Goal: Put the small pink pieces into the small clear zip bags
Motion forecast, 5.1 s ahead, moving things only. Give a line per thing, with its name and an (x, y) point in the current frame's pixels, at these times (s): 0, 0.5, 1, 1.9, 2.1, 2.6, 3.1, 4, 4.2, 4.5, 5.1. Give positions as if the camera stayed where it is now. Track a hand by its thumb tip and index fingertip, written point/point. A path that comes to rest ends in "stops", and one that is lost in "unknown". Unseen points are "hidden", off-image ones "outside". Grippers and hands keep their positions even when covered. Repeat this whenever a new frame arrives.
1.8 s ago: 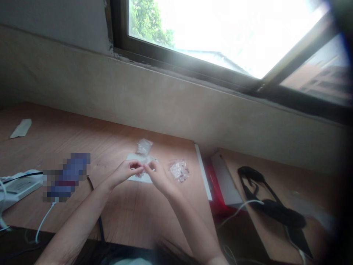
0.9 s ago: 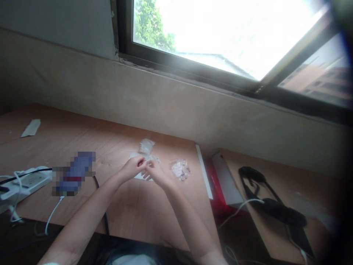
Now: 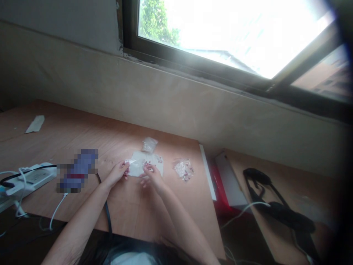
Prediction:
small clear zip bag: (137, 166) (136, 168) (137, 167) (152, 164) (152, 163) (152, 167) (151, 169) (151, 170) (150, 168) (148, 168) (155, 135)
left hand: (131, 163)/(129, 169) (129, 165)/(128, 170) (132, 160)/(131, 166) (139, 171)/(140, 170) (148, 157)/(149, 157) (151, 160)/(150, 165) (151, 163)/(150, 167) (153, 164)/(152, 169) (148, 162)/(148, 167) (146, 161)/(144, 166) (131, 172)/(133, 171)
right hand: (144, 167)/(146, 169) (141, 170)/(145, 171) (144, 170)/(145, 172) (161, 164)/(161, 164) (162, 163)/(159, 163) (161, 164)/(159, 165) (158, 163)/(157, 167) (154, 164)/(156, 167) (156, 164)/(158, 168) (153, 166)/(154, 170) (155, 137)/(160, 135)

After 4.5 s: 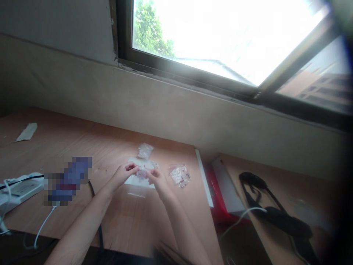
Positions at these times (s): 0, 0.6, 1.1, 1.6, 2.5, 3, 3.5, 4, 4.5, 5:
small clear zip bag: (142, 175) (150, 140) (146, 149) stops
small clear zip bag: hidden hidden hidden (177, 168) (159, 183) (150, 183) (147, 187) (149, 185) (148, 180) (148, 178)
left hand: (140, 167)/(138, 173) (125, 179)/(128, 178) (125, 179)/(128, 179) (125, 179)/(127, 178) (135, 174)/(136, 171) (144, 183)/(145, 181) (149, 187)/(147, 188) (150, 186)/(148, 186) (149, 179)/(151, 180) (150, 172)/(147, 179)
right hand: (147, 173)/(148, 177) (150, 143)/(155, 141) (148, 149)/(152, 143) (167, 164)/(169, 160) (170, 188)/(162, 180) (160, 184)/(155, 181) (149, 183)/(150, 187) (150, 182)/(149, 185) (149, 176)/(150, 180) (149, 172)/(149, 175)

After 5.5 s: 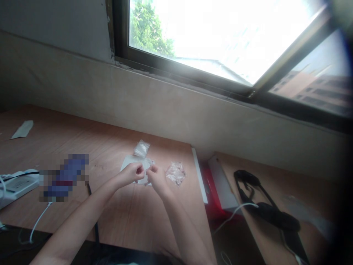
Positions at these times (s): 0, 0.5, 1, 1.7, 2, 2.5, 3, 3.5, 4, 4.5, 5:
small clear zip bag: (145, 175) (144, 169) (144, 176) (138, 173) (129, 173) (127, 173) (128, 173) (130, 173) (131, 174) (133, 175) (132, 172)
left hand: (145, 172)/(142, 175) (142, 170)/(139, 174) (142, 174)/(139, 178) (133, 172)/(132, 170) (124, 173)/(122, 172) (120, 172)/(121, 173) (122, 170)/(122, 177) (124, 169)/(123, 178) (129, 169)/(125, 174) (133, 168)/(131, 171) (126, 196)/(127, 193)
right hand: (148, 172)/(147, 173) (148, 170)/(150, 174) (145, 174)/(144, 177) (143, 172)/(143, 171) (140, 171)/(142, 173) (135, 175)/(137, 176) (135, 175)/(138, 177) (137, 176)/(139, 177) (137, 176)/(138, 177) (139, 176)/(139, 176) (141, 176)/(141, 178)

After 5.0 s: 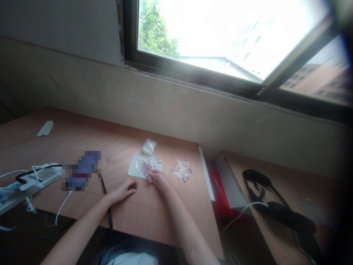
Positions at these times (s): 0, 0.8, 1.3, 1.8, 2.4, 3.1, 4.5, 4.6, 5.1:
small clear zip bag: (141, 168) (147, 166) (149, 166) (154, 166) (152, 170) (151, 169) (153, 163) (150, 157) (150, 144)
left hand: (136, 190)/(137, 187) (143, 163)/(144, 162) (147, 161)/(147, 163) (152, 161)/(151, 165) (152, 165)/(150, 169) (153, 164)/(149, 170) (131, 167)/(132, 173) stops
right hand: (149, 172)/(149, 173) (154, 172)/(154, 171) (154, 168)/(153, 166) (159, 164)/(159, 166) (156, 165)/(155, 167) (152, 165)/(152, 168) (154, 166)/(153, 169) (154, 158)/(153, 160) (153, 143)/(156, 144)

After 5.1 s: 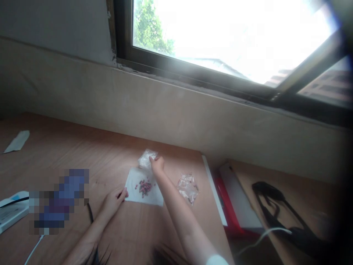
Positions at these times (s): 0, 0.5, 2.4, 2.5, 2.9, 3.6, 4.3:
small clear zip bag: hidden (187, 187) (154, 188) (155, 188) (154, 194) (152, 191) (146, 194)
left hand: (127, 188)/(128, 196) (127, 190)/(127, 197) (158, 193)/(155, 193) (157, 194)/(155, 194) (156, 194)/(152, 198) (149, 189)/(145, 194) (141, 188)/(141, 193)
right hand: (152, 156)/(155, 157) (184, 195)/(185, 191) (153, 186)/(150, 194) (153, 186)/(148, 196) (154, 192)/(148, 196) (155, 192)/(156, 200) (153, 194)/(146, 188)

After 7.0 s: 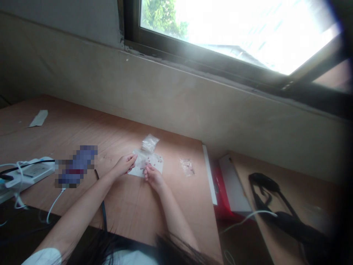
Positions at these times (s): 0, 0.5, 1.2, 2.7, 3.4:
small clear zip bag: (140, 165) (146, 161) (151, 166) (147, 169) (146, 168)
left hand: (137, 155)/(133, 163) (136, 157)/(137, 159) (147, 164)/(146, 166) (148, 164)/(145, 169) (144, 164)/(140, 172)
right hand: (147, 168)/(145, 168) (155, 163)/(154, 159) (158, 164)/(159, 166) (151, 164)/(149, 167) (152, 165)/(154, 171)

